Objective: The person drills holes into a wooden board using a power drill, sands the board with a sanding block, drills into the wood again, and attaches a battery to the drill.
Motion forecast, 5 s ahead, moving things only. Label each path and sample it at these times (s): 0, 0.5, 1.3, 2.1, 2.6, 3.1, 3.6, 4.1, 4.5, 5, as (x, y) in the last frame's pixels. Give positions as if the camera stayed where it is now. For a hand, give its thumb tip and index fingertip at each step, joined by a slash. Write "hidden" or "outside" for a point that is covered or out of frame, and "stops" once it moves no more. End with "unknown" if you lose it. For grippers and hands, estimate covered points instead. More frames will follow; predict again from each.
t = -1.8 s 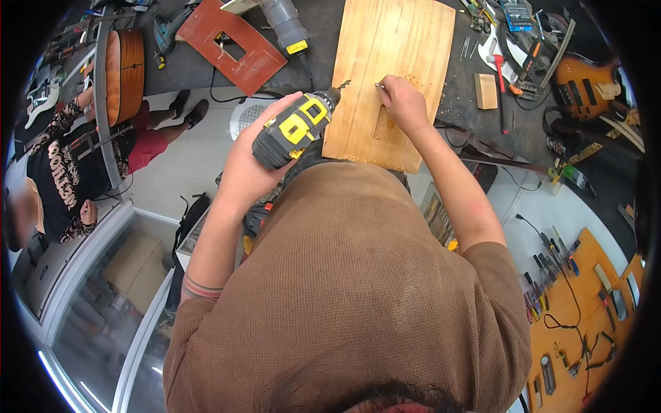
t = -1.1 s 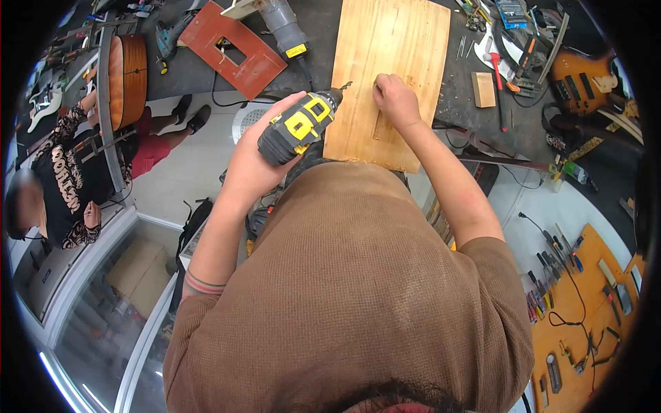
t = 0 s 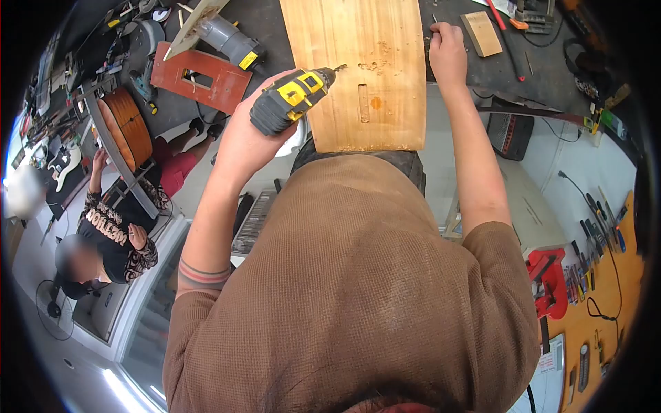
yellow and black cordless drill: (290, 99) (295, 87) (314, 86) (183, 118) (288, 218) (268, 236) (375, 226) (422, 234) (442, 253) (456, 272)
thick twist drill bit: (341, 68) (345, 67) (352, 66) (313, 5) (360, 14) (350, 31) (476, 197) (483, 213) stops
left hand: (297, 121)/(299, 79) (302, 112)/(301, 80) (315, 105)/(321, 64) (223, 136)/(218, 111) (286, 184)/(284, 139) (255, 176)/(268, 129) (368, 207)/(413, 219) (410, 232)/(450, 221) (433, 251)/(465, 241) (445, 274)/(476, 261)
right hand: (435, 33)/(434, 26) (433, 38)/(430, 23) (435, 42)/(434, 28) (448, 70)/(449, 55) (292, 74)/(254, 129) (274, 172)/(263, 197) (489, 197)/(474, 192) (479, 224)/(477, 223) stops

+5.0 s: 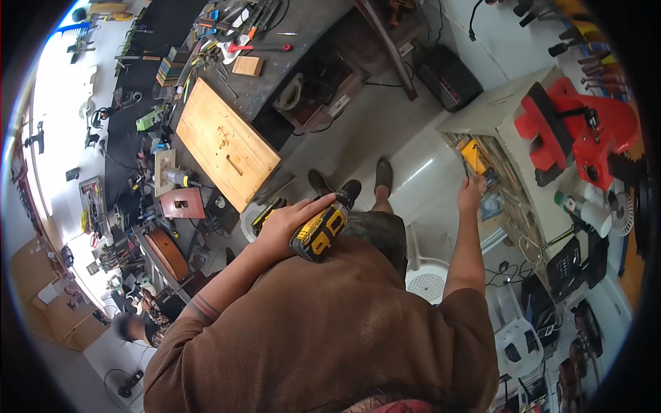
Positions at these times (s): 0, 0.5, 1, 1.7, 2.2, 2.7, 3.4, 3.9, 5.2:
yellow and black cordless drill: (323, 225) (319, 214) (319, 225) (237, 216) (167, 261) (170, 198) (201, 186) (206, 201) (173, 178)
small clear drawer with yellow case: (477, 160) (467, 173) (465, 172) (464, 174) (464, 174) hidden hidden hidden hidden
left hand: (320, 238)/(333, 195) (319, 223)/(322, 185) (318, 235)/(325, 189) (250, 228)/(227, 194) (179, 270)/(150, 245) (183, 204)/(176, 194) (208, 185)/(204, 185) (213, 198)/(209, 200) (182, 168)/(167, 169)
right hand: (465, 180)/(469, 179) (466, 197)/(466, 199) (474, 194)/(479, 198) (357, 165)/(356, 158) (236, 222)/(235, 216) (165, 161)/(166, 169) (221, 71)/(216, 71) (222, 77)/(219, 80) (155, 121)/(155, 130)

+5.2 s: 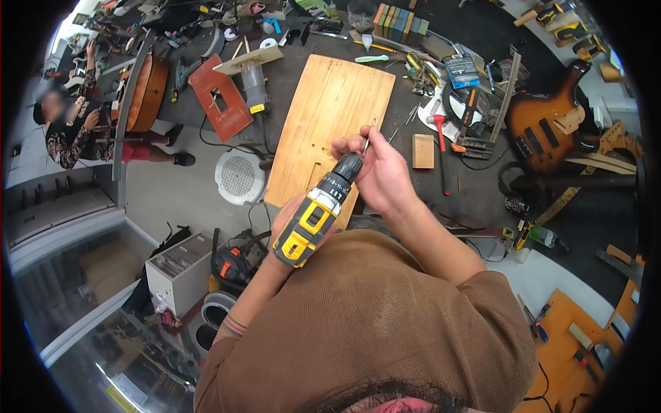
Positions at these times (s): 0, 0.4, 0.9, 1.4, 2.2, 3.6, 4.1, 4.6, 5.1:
yellow and black cordless drill: (315, 217) (315, 234) (251, 289) (229, 316) (226, 325) (216, 237) (214, 240) (216, 243) (248, 212)
thin drill bit: (370, 136) (372, 131) (273, 205) (224, 245) (243, 264) (222, 193) (216, 189) (220, 188) (241, 158)
left hand: (334, 226)/(320, 198) (336, 242)/(312, 206) (242, 293)/(220, 278) (222, 317)/(202, 308) (225, 321)/(203, 321) (230, 245)/(207, 226) (232, 240)/(208, 229) (235, 244)/(211, 232) (262, 226)/(232, 193)
right hand: (374, 128)/(360, 132) (375, 140)/(353, 147) (245, 241)/(230, 249) (198, 291)/(192, 298) (216, 314)/(206, 311) (351, 148)/(359, 125) (324, 170)/(312, 151) (318, 157)/(310, 139) (326, 179)/(315, 162)

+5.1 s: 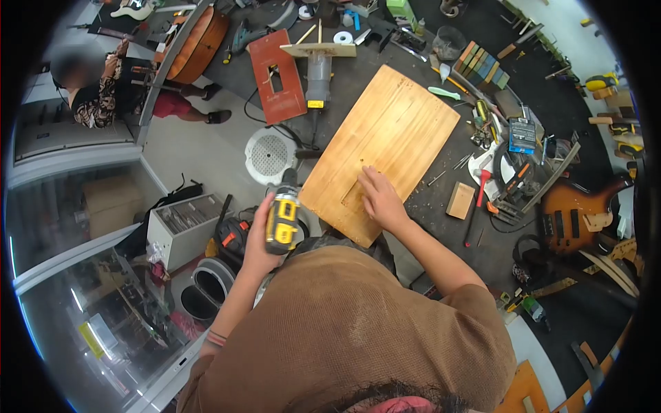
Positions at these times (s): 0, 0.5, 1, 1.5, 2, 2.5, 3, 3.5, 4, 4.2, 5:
yellow and black cordless drill: (283, 216) (346, 179) (371, 144) (407, 111) (402, 104) stops
thin drill bit: (293, 162) (362, 125) (380, 97) (418, 65) (424, 64) (425, 64) (425, 64) (425, 64) hidden hidden hidden
gray sanding block: (501, 80) (501, 80) (501, 80) (501, 80) (501, 80) (501, 83) (506, 85) (522, 96) (383, 145) (358, 144) (371, 178)
left hand: (293, 235)/(272, 194) (349, 207)/(346, 159) (356, 160)/(372, 124) (389, 117)/(413, 92) (384, 104)/(409, 82) (358, 152)/(376, 133) (348, 170)/(363, 151) (361, 175)/(377, 156) (379, 156)/(376, 133) (359, 153)/(361, 132) (365, 186)/(378, 176)
right hand: (365, 200)/(360, 180) (375, 204)/(379, 178) (383, 202)/(383, 182) (503, 118)/(509, 108) (490, 81)/(496, 57) (497, 90)/(505, 69) (502, 89)/(510, 78) (526, 100)/(539, 99) (388, 155)/(398, 142) (391, 145)/(394, 132) (410, 135)/(410, 128)

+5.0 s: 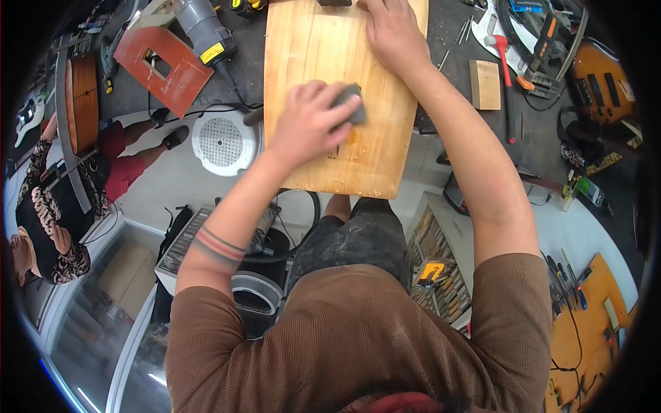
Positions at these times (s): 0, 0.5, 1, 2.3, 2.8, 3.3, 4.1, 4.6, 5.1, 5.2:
gray sanding block: (349, 104) (374, 110) (348, 97) (310, 75) (287, 85) (308, 67) (285, 68) (289, 64) (289, 81) (312, 82)
left hand: (345, 120)/(358, 97) (363, 131)/(382, 110) (346, 119)/(353, 95) (320, 101)/(324, 75) (293, 102)/(293, 78) (318, 87)/(316, 61) (292, 80)/(301, 53) (296, 76)/(294, 44) (296, 98)/(296, 73) (316, 99)/(313, 74)

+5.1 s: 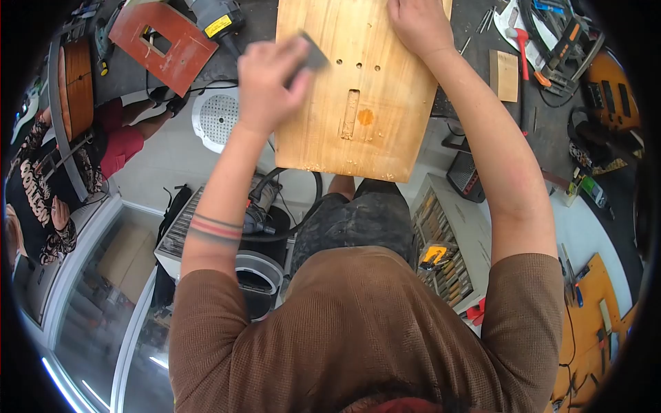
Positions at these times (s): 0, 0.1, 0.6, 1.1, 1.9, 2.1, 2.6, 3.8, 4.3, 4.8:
gray sanding block: (308, 57) (334, 59) (350, 59) (332, 45) (370, 49) (352, 36) (379, 88) outside hidden hidden
light wooden board: (362, 58) (362, 58) (362, 58) (362, 58) (362, 58) (362, 58) (362, 58) (362, 58) (362, 58) (366, 40)
left hand: (310, 74)/(312, 48) (332, 76)/(332, 50) (353, 86)/(355, 60) (337, 68)/(343, 42) (368, 70)/(377, 44) (363, 62)/(371, 37) (369, 103)/(380, 81) outside outside (290, 106)/(275, 98)
right hand: outside outside outside outside outside outside outside outside (467, 64)/(463, 59) (411, 118)/(398, 116)

